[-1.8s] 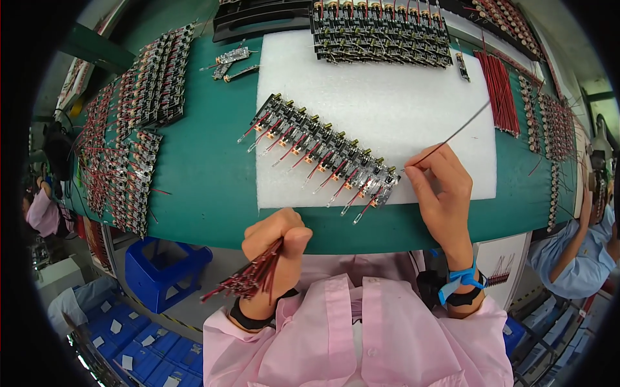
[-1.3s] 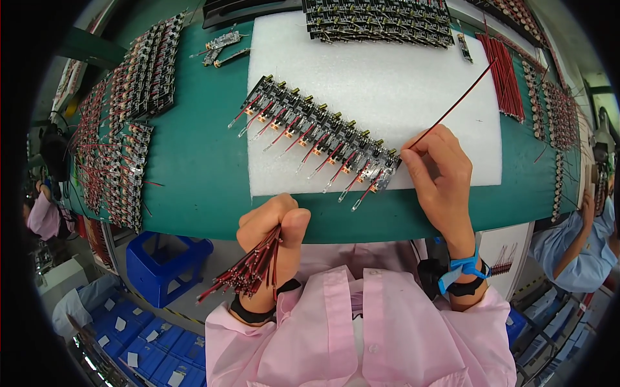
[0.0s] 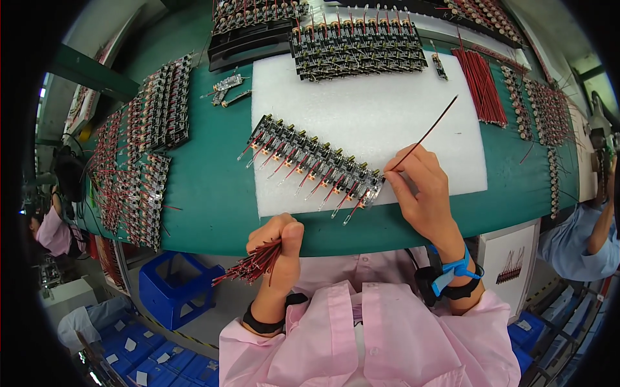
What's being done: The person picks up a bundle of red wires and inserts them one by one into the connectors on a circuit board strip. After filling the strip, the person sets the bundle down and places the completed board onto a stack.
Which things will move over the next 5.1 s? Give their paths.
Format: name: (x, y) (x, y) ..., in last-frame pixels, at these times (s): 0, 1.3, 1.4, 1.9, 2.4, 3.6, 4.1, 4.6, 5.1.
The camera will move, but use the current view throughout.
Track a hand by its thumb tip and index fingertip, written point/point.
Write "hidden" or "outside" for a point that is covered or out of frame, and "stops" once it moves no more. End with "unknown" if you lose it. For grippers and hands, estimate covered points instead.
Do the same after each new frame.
bundle of red wires: (256, 261) (246, 156) (264, 156) (286, 129) (273, 134) (342, 150) (252, 222) (352, 276) (355, 268)
single red wire: hidden hidden hidden hidden (336, 138) (405, 119) (413, 116) stops
left hand: (297, 225)/(290, 240) (270, 155)/(294, 169) (284, 139)/(314, 143) (325, 123)/(362, 109) (303, 116)/(338, 103) (349, 176)/(348, 182) (292, 210)/(302, 217) (342, 223)/(322, 227) (343, 221)/(322, 226)

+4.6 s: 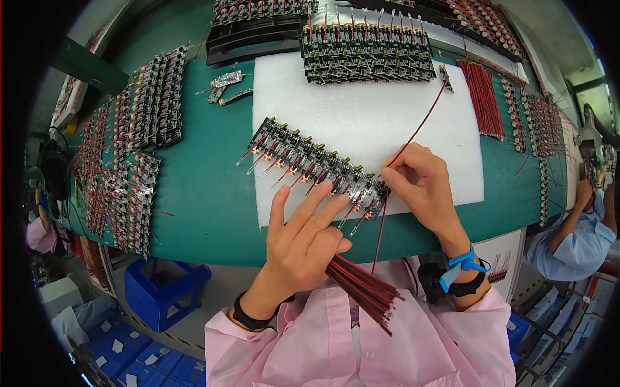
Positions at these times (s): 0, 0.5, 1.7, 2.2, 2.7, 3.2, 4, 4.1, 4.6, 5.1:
bundle of red wires: (358, 286) (361, 278) hidden (359, 277) (359, 276) (331, 275) (311, 261) (312, 262) (312, 259) (211, 157)
single red wire: (420, 126) (417, 126) (426, 146) (421, 130) (424, 136) (426, 148) (418, 146) (416, 143) (411, 157) (355, 252)
right hand: (388, 174)/(393, 174) (387, 176)/(393, 174) (388, 176)/(388, 173) (388, 178)/(389, 174) (387, 180)/(388, 176) (387, 177)/(389, 175) (388, 176)/(387, 172) (389, 175)/(386, 171) (388, 186)/(390, 182) (400, 182)/(395, 176)

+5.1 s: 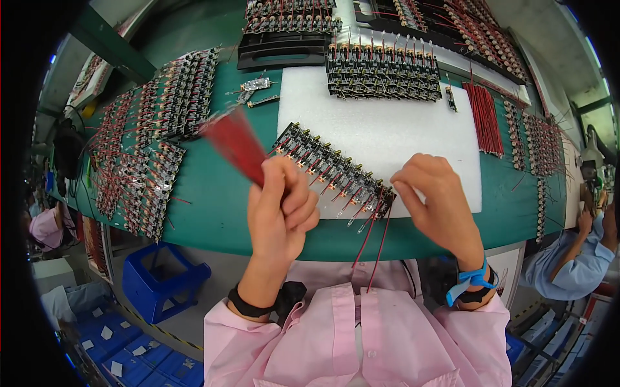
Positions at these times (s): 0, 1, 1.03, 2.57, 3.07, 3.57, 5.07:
bundle of red wires: (242, 150) (333, 139) (333, 140) (242, 263) (246, 254) hidden (276, 148)
single red wire: hidden (409, 114) (408, 114) (411, 129) (414, 130) (417, 136) (344, 236)
left hand: (269, 167)/(284, 191) (367, 171)/(364, 171) (368, 172)/(363, 171) (278, 236)/(279, 239) (284, 227)/(282, 234) unknown
right hand: (404, 188)/(400, 183) (381, 156)/(382, 163) (379, 158)/(379, 165) (383, 173)/(390, 175) (384, 174)/(391, 177) (385, 173)/(393, 176) (328, 168)/(339, 167)

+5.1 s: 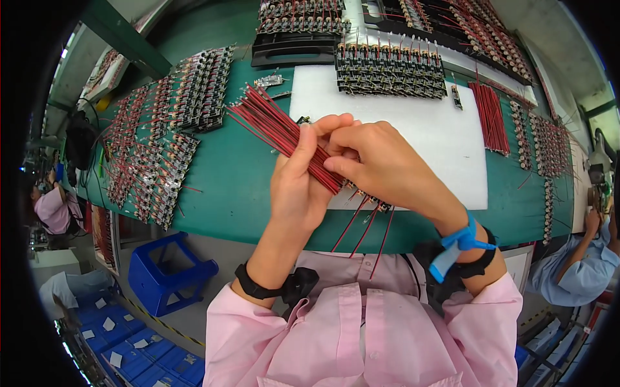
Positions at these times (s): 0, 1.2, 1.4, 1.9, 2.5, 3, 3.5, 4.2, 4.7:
bundle of red wires: (288, 137) (302, 134) (305, 138) (243, 184) (354, 175) (343, 170) (311, 185) (296, 188) (303, 190)
single red wire: hidden (384, 89) (383, 97) (389, 103) (399, 104) (394, 112) (400, 106) (406, 114) (393, 130)
left hand: (298, 122)/(337, 121) (341, 156)/(344, 162) (340, 158)/(341, 166) (281, 181)/(287, 187) (346, 185)/(346, 178) (348, 184)/(348, 187) (322, 182)/(326, 179) (307, 181)/(312, 181) (310, 184)/(313, 183)
right hand: (337, 159)/(347, 159) (354, 151)/(357, 153) (354, 160)/(357, 159) (375, 153)/(382, 156) (366, 175)/(373, 173) (369, 182)/(369, 180) (383, 160)/(387, 162) stops

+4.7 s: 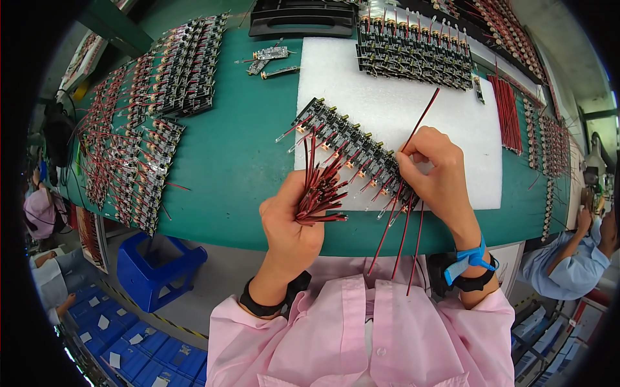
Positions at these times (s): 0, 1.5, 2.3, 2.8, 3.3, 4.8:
bundle of red wires: (319, 191) (278, 136) (250, 118) (299, 122) (308, 143) (223, 220)
single red wire: (419, 121) (377, 224) stops
single red wire: hidden hidden (392, 58) (386, 62) (389, 78) (426, 96)
left hand: (329, 184)/(330, 181) (302, 116)/(346, 107) (291, 121)/(320, 120) (351, 153)/(348, 160) (353, 165)/(346, 173) (262, 199)/(261, 217)
right hand: (406, 153)/(413, 155) (360, 150)/(363, 145) (367, 125)/(368, 140) (362, 144)/(369, 150) (362, 162)/(368, 163) (394, 145)/(400, 147)

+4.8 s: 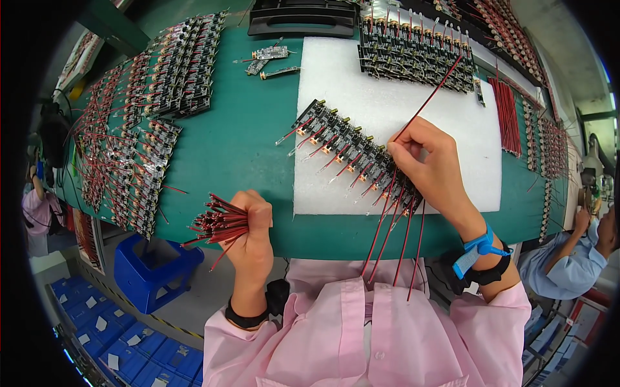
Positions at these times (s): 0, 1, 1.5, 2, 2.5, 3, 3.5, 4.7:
bundle of red wires: (223, 224) (221, 226) (221, 226) (224, 229) (228, 227) (231, 225) hidden (243, 138)
single red wire: (428, 99) (432, 101) (431, 102) (435, 107) (442, 116) (445, 119) (446, 124) (350, 227)
right hand: (396, 147)/(401, 150) (396, 149)/(399, 147) (395, 147)/(401, 148) (396, 147)/(402, 150) (398, 150)/(400, 151) (399, 148)/(402, 150) (400, 149)/(403, 151) (362, 147)/(368, 140)

